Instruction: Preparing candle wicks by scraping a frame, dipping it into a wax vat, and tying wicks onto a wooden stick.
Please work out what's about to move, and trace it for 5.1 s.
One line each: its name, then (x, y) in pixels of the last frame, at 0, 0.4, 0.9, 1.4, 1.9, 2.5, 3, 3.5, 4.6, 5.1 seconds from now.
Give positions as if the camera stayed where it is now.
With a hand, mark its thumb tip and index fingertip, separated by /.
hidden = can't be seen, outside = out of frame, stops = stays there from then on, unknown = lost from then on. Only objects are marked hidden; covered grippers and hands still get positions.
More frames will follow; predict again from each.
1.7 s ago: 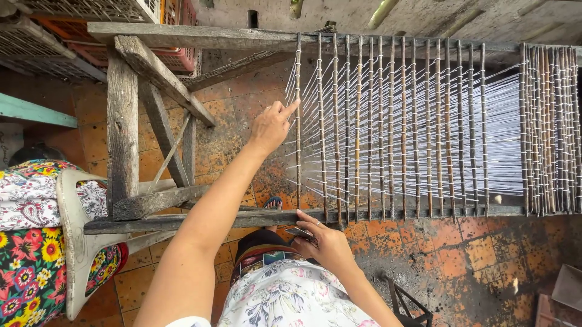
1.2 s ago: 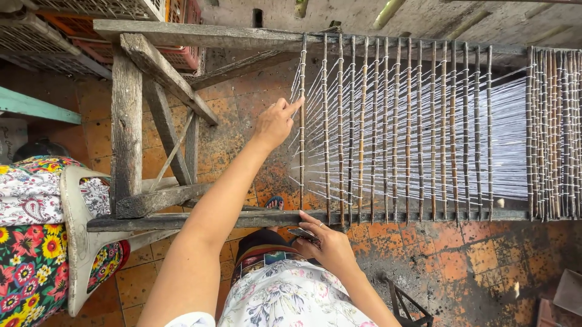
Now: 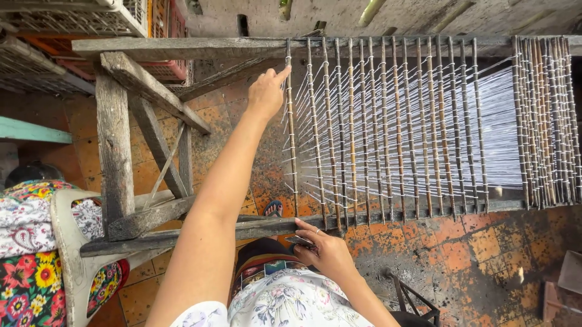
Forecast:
red-handled metal scraper: (301, 242) (303, 241) (301, 241) (299, 241) (301, 243) (329, 219) (399, 261) outside outside outside
left hand: (270, 86)/(289, 67) (267, 79)/(289, 55) (272, 109)/(290, 99) (267, 127)/(283, 117) (260, 138)/(265, 118) (303, 221)/(303, 222) (392, 275)/(396, 264) outside outside outside
right hand: (296, 249)/(297, 233) (297, 247)/(298, 233) (297, 249)/(297, 233) (297, 250)/(296, 234) (297, 250)/(297, 235) (326, 210)/(323, 204) (433, 295)/(434, 283) outside outside outside

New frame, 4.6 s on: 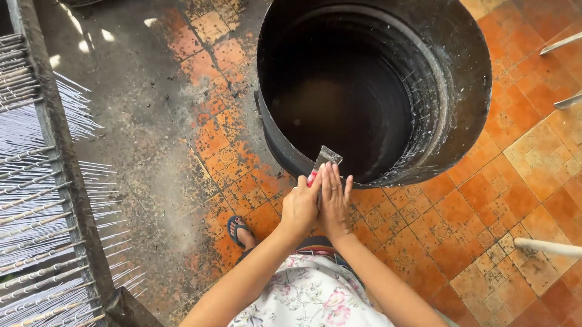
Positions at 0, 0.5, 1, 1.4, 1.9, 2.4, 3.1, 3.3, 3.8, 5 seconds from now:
red-handled metal scraper: (318, 171) (292, 188) (293, 210) (267, 219) (258, 219) (228, 217) (42, 184) (13, 173) outside outside
left hand: (315, 193)/(320, 170) (296, 198)/(294, 183) (296, 211)/(295, 223) (265, 221)/(269, 226) (258, 221)/(261, 225) (231, 220)/(235, 225) (26, 206)/(28, 199) (11, 211)/(8, 204) outside outside
right hand: (323, 195)/(322, 169) (303, 199)/(315, 179) (317, 186)/(308, 179) (318, 168)/(317, 166) (384, 150)/(376, 145) (354, 123)/(354, 122) (34, 199)/(42, 211) (4, 179)/(16, 189) outside outside

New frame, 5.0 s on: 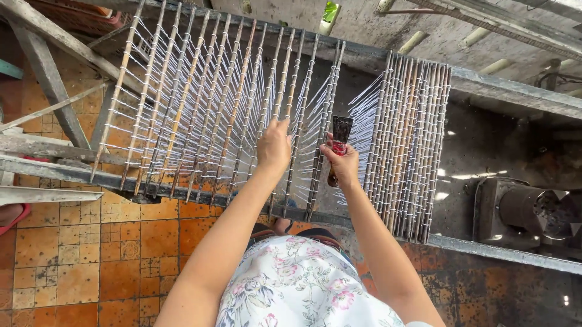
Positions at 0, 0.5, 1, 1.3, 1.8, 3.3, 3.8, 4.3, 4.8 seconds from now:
pair of wooden sticks with wicks: (252, 115) (252, 115) (252, 115) (252, 115) (252, 115) (244, 111) (260, 116) (297, 126) (297, 124)
pair of wooden sticks with wicks: (298, 124) (296, 124) (313, 128) stops
left hand: (287, 139)/(287, 122) (298, 150)/(294, 123) (309, 152)/(309, 124) (309, 151)/(309, 124) (260, 132)/(258, 116) (229, 123)/(220, 106) (257, 141)/(249, 117) (294, 149)/(290, 123) (291, 147)/(287, 123)
right hand: (317, 147)/(327, 138) (316, 150)/(327, 148) (317, 149)/(327, 149) (317, 150)/(327, 149) (317, 150)/(328, 146) (317, 150)/(329, 150) (312, 153)/(322, 147) stops

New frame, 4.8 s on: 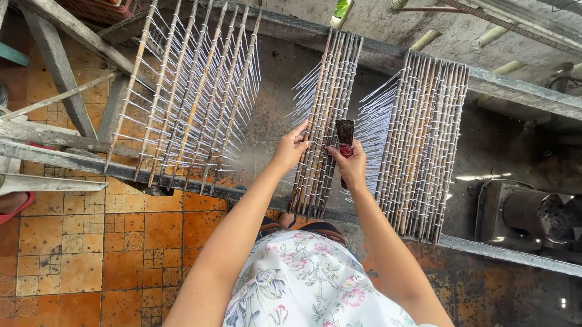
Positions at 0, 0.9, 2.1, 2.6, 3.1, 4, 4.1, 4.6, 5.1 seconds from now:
red-handled metal scraper: (346, 149) (327, 147) (334, 159) (328, 157) (268, 152) (325, 172) (327, 171) (328, 169) (277, 152)
pair of wooden sticks with wicks: (206, 96) (206, 96) (206, 96) (206, 96) (216, 99) (295, 117) stops
pair of wooden sticks with wicks: (231, 100) (236, 103) (306, 115) stops
left hand: (306, 144)/(303, 119) (235, 127)/(227, 110) (305, 141)/(299, 123) (225, 112)/(222, 98) (208, 128)/(193, 102) (288, 143)/(284, 116) (290, 143)/(284, 116) (283, 141)/(275, 113) (149, 113)/(149, 97)
right hand: (325, 149)/(336, 144) (311, 150)/(319, 140) (318, 162)/(326, 154) (314, 161)/(321, 154) (254, 156)/(261, 149) (313, 171)/(321, 167) (315, 172)/(323, 168) (317, 170)/(322, 163) (264, 155)/(269, 149)

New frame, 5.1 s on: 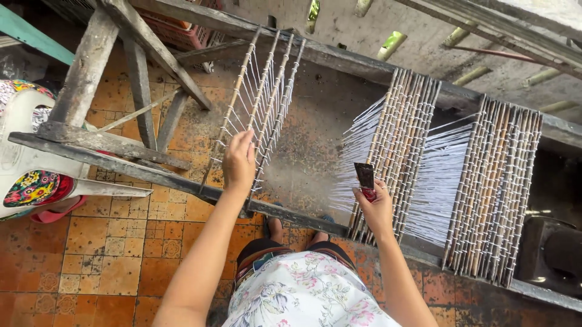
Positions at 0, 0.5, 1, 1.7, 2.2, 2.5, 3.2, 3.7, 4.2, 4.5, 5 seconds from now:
red-handled metal scraper: (367, 189) (365, 191) (393, 199) (411, 208) (395, 207) (361, 197) (328, 185) (385, 200) (415, 214) (419, 215) (420, 213)
pair of wooden sticks with wicks: (242, 111) (242, 111) (242, 111) (242, 111) (242, 111) (242, 111) (250, 120) (312, 136) (357, 150) stops
pair of wooden sticks with wicks: (273, 121) (275, 124) (329, 139) (366, 147) stops
left hand: (250, 144)/(253, 130) (269, 148)/(264, 131) (328, 163)/(323, 145) (361, 175)/(356, 156) (348, 171)/(341, 153) (237, 132)/(239, 120) (244, 143)/(240, 127) (307, 160)/(303, 142) (351, 175)/(346, 157) (352, 172)/(346, 156) (353, 170)/(348, 157)
right hand: (354, 190)/(358, 185) (351, 190)/(356, 186) (383, 200)/(388, 194) (397, 209)/(402, 200) (381, 209)/(386, 200) (347, 200)/(353, 192) (315, 189)/(319, 180) (374, 199)/(378, 197) (398, 213)/(404, 210) (403, 212)/(408, 211) (405, 211)/(411, 207)

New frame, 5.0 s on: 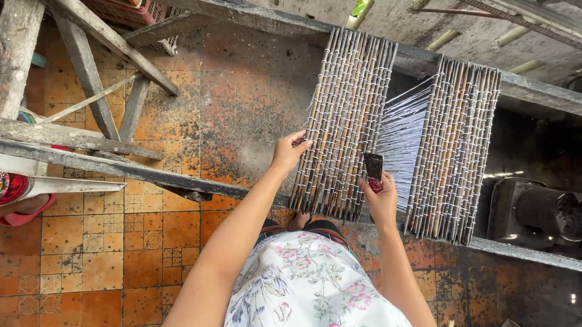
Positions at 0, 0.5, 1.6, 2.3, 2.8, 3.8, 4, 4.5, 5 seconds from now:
red-handled metal scraper: (375, 181) (381, 184) (387, 183) (391, 181) (395, 181) (398, 182) (396, 175) (392, 178) (392, 178)
left hand: (310, 143)/(305, 131) (347, 232)/(362, 200) (318, 177)/(313, 158) (331, 180)/(327, 160) (343, 184)/(338, 165) (371, 193)/(364, 175) (374, 196)/(366, 178) (378, 206)/(373, 184) (311, 182)/(309, 170)
right hand: (360, 180)/(367, 176) (366, 183)/(375, 185) (372, 180)/(378, 180) (377, 178)/(382, 175) (383, 177)/(387, 175) (385, 179)/(389, 177) (382, 173)/(386, 169) (378, 176)/(383, 176) (375, 175)/(383, 173)

